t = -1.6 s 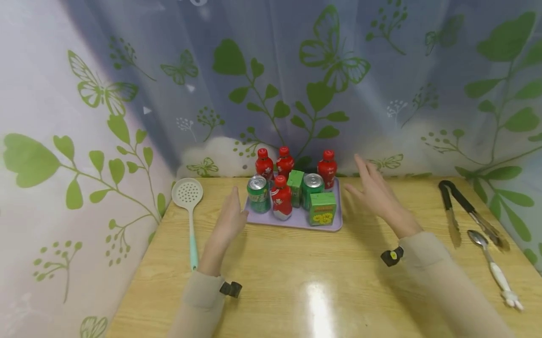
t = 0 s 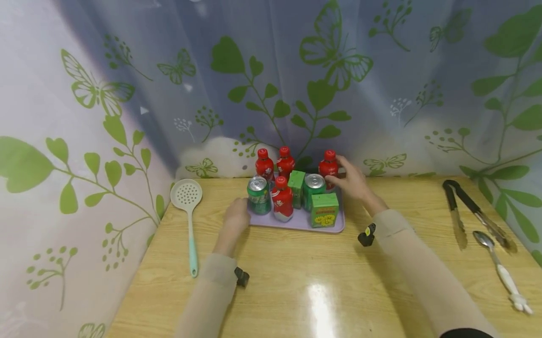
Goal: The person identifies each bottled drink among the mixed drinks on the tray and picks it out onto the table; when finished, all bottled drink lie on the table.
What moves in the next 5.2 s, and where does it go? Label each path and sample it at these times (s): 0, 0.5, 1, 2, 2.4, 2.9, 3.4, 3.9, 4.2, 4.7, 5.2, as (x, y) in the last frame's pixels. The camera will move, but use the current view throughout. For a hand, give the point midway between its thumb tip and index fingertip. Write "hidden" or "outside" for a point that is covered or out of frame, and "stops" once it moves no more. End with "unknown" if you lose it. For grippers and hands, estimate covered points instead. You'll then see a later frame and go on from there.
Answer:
red drink bottle: (329, 170) (333, 168) (340, 163) (367, 164) (370, 168) stops
right hand: (325, 167) (330, 165) (337, 158) (363, 159) (365, 161) (367, 163) (368, 163) (376, 150) (334, 153) (293, 178) (282, 191)

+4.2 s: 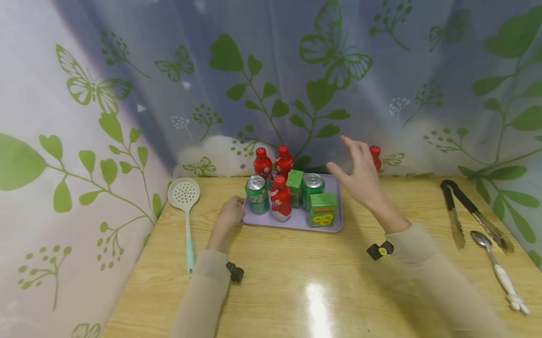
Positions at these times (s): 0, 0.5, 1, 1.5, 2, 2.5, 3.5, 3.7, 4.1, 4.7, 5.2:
red drink bottle: (280, 198) (280, 198) (280, 198) (280, 198) (278, 197) (278, 188) (305, 165) (317, 162) (354, 158) (383, 162) (399, 164)
right hand: (333, 152) (292, 178) (281, 190) (279, 193) (277, 192) (279, 184) (304, 160) (316, 156) (350, 152) (380, 153) (395, 156)

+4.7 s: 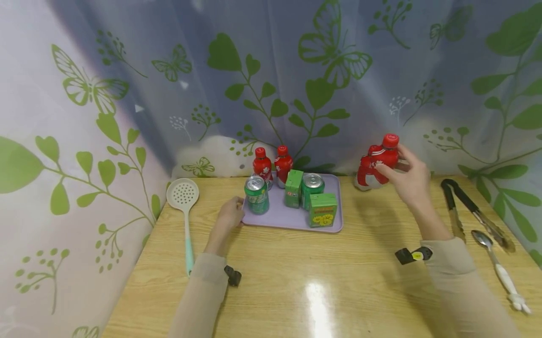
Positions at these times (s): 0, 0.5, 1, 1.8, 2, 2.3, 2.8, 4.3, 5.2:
red drink bottle: (383, 161) (399, 164) (399, 167) stops
right hand: (380, 152) (395, 155) (395, 158) (395, 160) (399, 160) (391, 138) (322, 138) (283, 160) (282, 157)

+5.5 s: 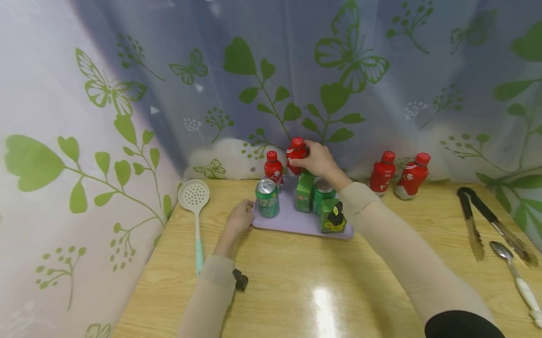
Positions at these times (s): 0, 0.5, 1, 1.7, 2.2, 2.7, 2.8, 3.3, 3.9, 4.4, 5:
red drink bottle: (296, 159) (305, 148) (314, 145) (362, 144) (380, 169) (381, 185) (380, 187) (379, 193) stops
right hand: (295, 154) (302, 144) (312, 139) (357, 137) (375, 157) (376, 174) (376, 176) (376, 182) (375, 184) (379, 160) (320, 132)

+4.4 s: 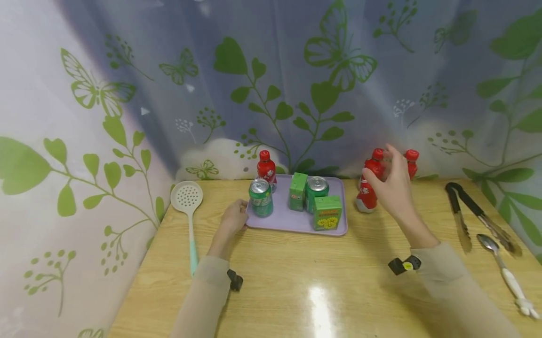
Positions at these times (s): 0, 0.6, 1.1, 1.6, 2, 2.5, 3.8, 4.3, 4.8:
red drink bottle: (266, 170) (266, 170) (266, 170) (266, 170) (266, 170) (266, 170) (268, 152) (275, 145) (287, 137)
right hand: (370, 157) (311, 131) (285, 141) (272, 153) (268, 161) (266, 168) (265, 149) (273, 141) (285, 131)

